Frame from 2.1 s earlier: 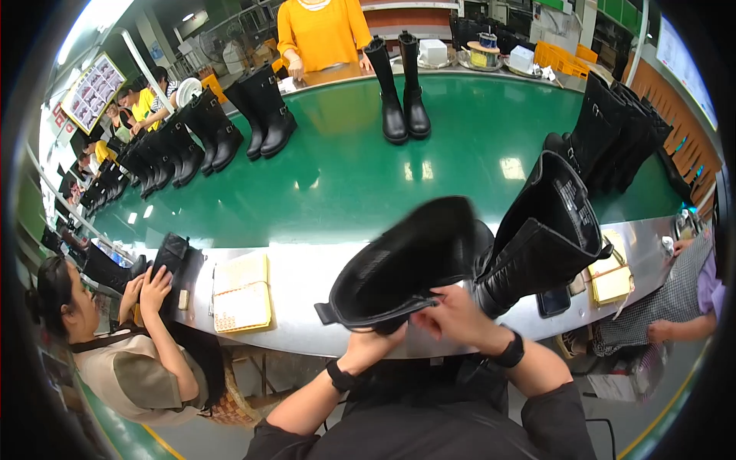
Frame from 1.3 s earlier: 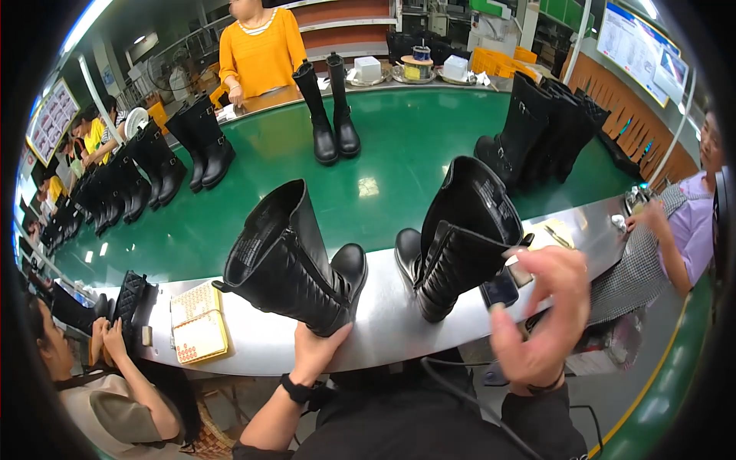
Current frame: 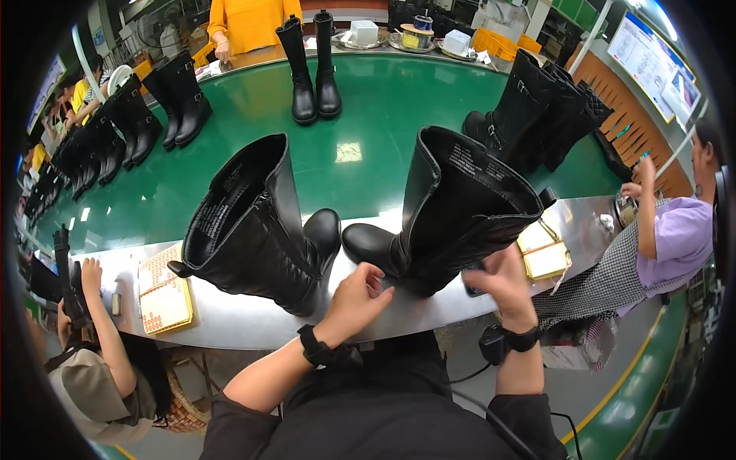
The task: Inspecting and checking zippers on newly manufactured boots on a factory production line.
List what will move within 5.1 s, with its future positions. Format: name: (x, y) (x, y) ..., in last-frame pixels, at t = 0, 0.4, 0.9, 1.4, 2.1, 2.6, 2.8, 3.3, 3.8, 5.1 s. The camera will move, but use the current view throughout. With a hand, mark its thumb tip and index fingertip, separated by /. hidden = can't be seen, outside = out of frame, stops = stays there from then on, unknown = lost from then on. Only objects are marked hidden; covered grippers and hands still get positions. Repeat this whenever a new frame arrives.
tall black quilted boot: (267, 239) (267, 239) (267, 239) (267, 239) (243, 203) (322, 249) (326, 246) (299, 131) (300, 136) (296, 131)
tall black quilted boot: (451, 219) (449, 213) (457, 211) (446, 221) (444, 204) (378, 247) (382, 247) (368, 130) (365, 129) (370, 121)
left hand: (391, 292)/(379, 278) (405, 283)/(401, 289) (423, 244)/(422, 282) (314, 344)/(282, 342) (336, 221)/(329, 201) (288, 207)/(322, 200) (296, 213)/(328, 199) (280, 198)/(309, 187) (279, 200)/(299, 190) (280, 200)/(285, 187)
right hand: (456, 275)/(479, 212) (422, 293)/(422, 267) (419, 288)/(421, 260) (420, 297)/(417, 244) (368, 226)/(374, 193) (391, 204)/(366, 193) (399, 208)/(372, 189) (397, 189)/(371, 185) (400, 190)/(383, 184) (398, 190)/(390, 179)

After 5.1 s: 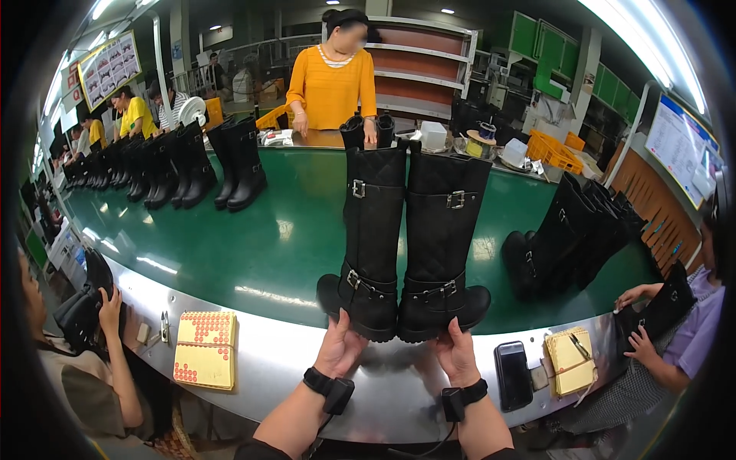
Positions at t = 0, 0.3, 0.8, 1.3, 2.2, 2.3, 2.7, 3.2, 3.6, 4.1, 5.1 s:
tall black quilted boot: (368, 247) (398, 284) (454, 354) (448, 383) (448, 166) (436, 171) (436, 180) stops
tall black quilted boot: (439, 251) (435, 300) (473, 386) (491, 423) (434, 187) (423, 181) stops
tall black quilted boot: (550, 239) (550, 239) (550, 239) (550, 239) (550, 239) (550, 239) (550, 239) (550, 239) (537, 244) (524, 231) (388, 288)
tall black quilted boot: hidden hidden hidden hidden hidden hidden hidden (582, 216) (575, 238) (551, 258) (536, 328)
left hand: (342, 310)/(345, 294) (347, 315)/(381, 310) (404, 343)/(429, 351) (390, 340)/(404, 328) (329, 320)/(332, 314) (330, 322)/(333, 317) (329, 320)/(333, 316) (324, 313)/(327, 308) (322, 314)/(327, 309) (384, 339)/(381, 305) (404, 353)/(404, 334)
right hand: (454, 320)/(447, 305) (429, 343)/(453, 299) (456, 381)/(447, 350) (455, 372)/(454, 343) (424, 190)/(451, 184) (413, 217)/(432, 209) (415, 235)/(426, 228) (477, 278)/(486, 253) (566, 230)/(583, 208) (539, 222)/(553, 206) (486, 394)/(522, 371)

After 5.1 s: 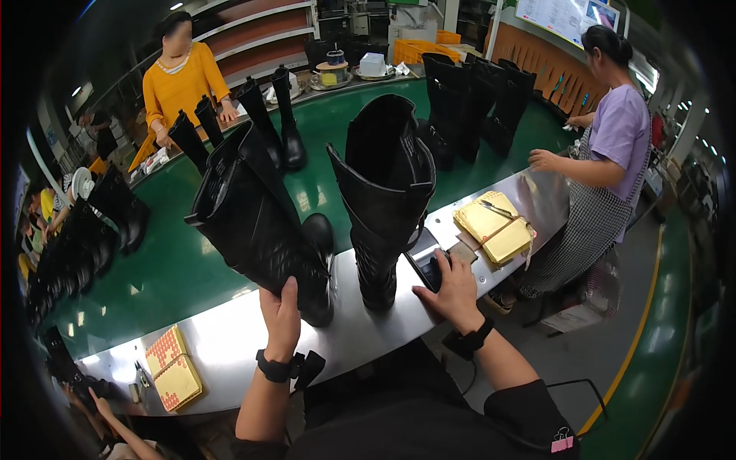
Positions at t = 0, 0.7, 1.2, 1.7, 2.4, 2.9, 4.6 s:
tall black quilted boot: (262, 230) (263, 228) (259, 227) (260, 227) (225, 278) (239, 303) (242, 265)
black smartphone: (429, 262) (470, 228) (453, 238) (455, 243) (453, 261) stops
left hand: (292, 279)/(287, 262) (289, 280)/(285, 262) (287, 281)/(283, 262) (279, 279)/(220, 246) (199, 348)/(192, 313) (226, 427)/(235, 406) (307, 345)/(286, 326)
right hand: (418, 288)/(442, 252) (471, 254)/(490, 223) (456, 260)/(472, 232) (457, 245)/(470, 221) (259, 291)/(257, 225) (292, 292)/(268, 239) (305, 322)/(318, 334)

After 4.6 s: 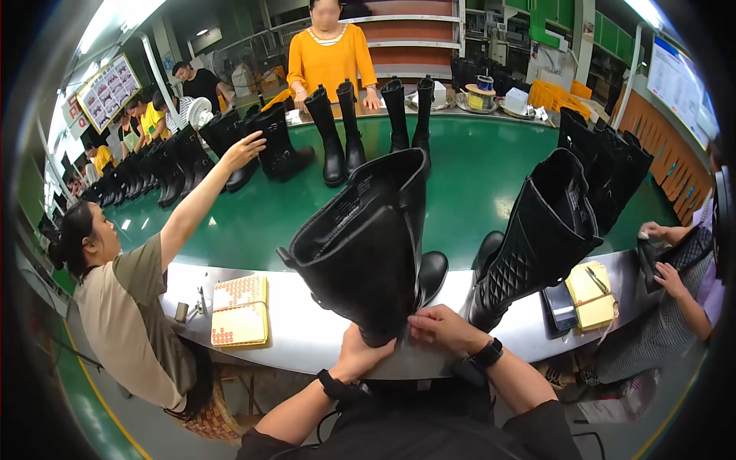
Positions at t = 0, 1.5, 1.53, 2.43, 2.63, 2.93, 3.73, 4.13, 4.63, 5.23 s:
tall black quilted boot: (535, 239) (570, 258) (570, 258) (563, 259) (561, 261) (563, 258) (573, 257) (573, 252) (577, 261) (545, 256)
left hand: (395, 341)/(383, 317) (507, 252)/(510, 232) (505, 250)/(509, 232) (500, 335)/(489, 325) (497, 326)/(489, 324) (506, 325)/(502, 337) (571, 281)/(565, 303) (572, 269)/(568, 292) (592, 246)/(593, 277) unknown
right hand: (409, 320)/(415, 335) (640, 318)/(638, 310) (642, 319)/(641, 313) (521, 345)/(535, 316) (516, 346)/(524, 325) (516, 343)/(522, 326) (619, 306)/(651, 251) (607, 255)/(622, 215) (520, 334)/(532, 300) (493, 351)/(503, 320)

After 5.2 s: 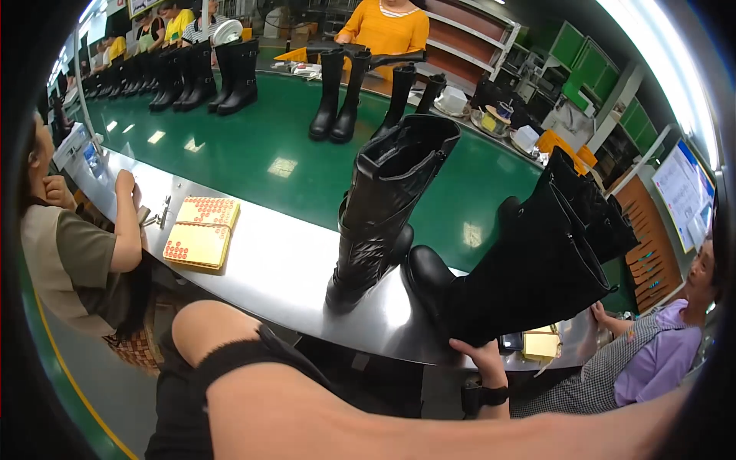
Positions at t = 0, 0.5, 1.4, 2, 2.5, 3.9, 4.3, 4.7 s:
tall black quilted boot: (379, 213) (379, 213) (379, 213) (379, 213) (347, 199) (299, 200) (291, 201) (443, 293)
tall black quilted boot: (517, 274) (513, 273) (514, 275) (501, 266) (497, 263) (481, 258) (357, 246) (450, 206)
left hand: outside outside outside (197, 356)/(271, 7) (355, 292)/(349, 266) (362, 244)/(370, 238) (372, 247)/(377, 233) (359, 208)/(375, 205)
right hand: (450, 344)/(464, 318) (442, 343)/(454, 319) (441, 343)/(455, 320) (424, 326)/(437, 308) (409, 318)/(422, 303) (395, 276)/(400, 254) (438, 236)/(430, 222) (452, 245)/(428, 236)

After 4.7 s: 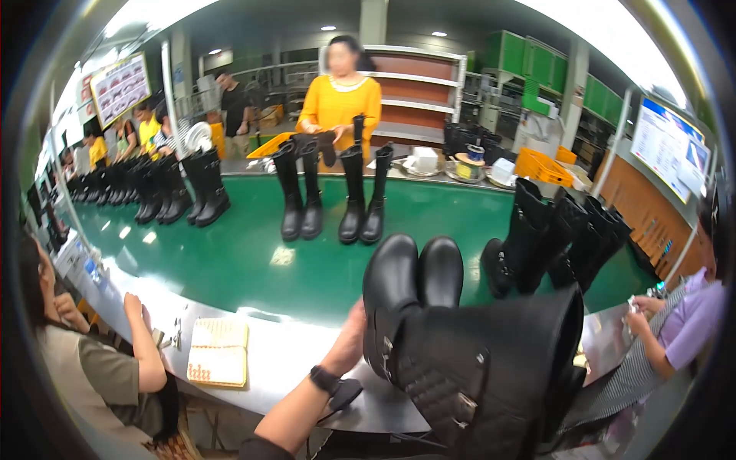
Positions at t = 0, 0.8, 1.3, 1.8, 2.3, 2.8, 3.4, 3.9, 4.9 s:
tall black quilted boot: (460, 362) (371, 249) (346, 243) (362, 247) (365, 250) (365, 248) (361, 245) (425, 280) (465, 183)
tall black quilted boot: (446, 282) (444, 259) (433, 246) (431, 248) (429, 250) (436, 246) (439, 245) (438, 321) (432, 198)
left hand: (361, 312)/(375, 303) (333, 313)/(358, 305) (325, 310)/(346, 302) (333, 312)/(347, 303) (333, 313)/(343, 305) (336, 315)/(342, 302) (335, 316)/(339, 300) (338, 317)/(373, 312) (350, 325)/(366, 326)

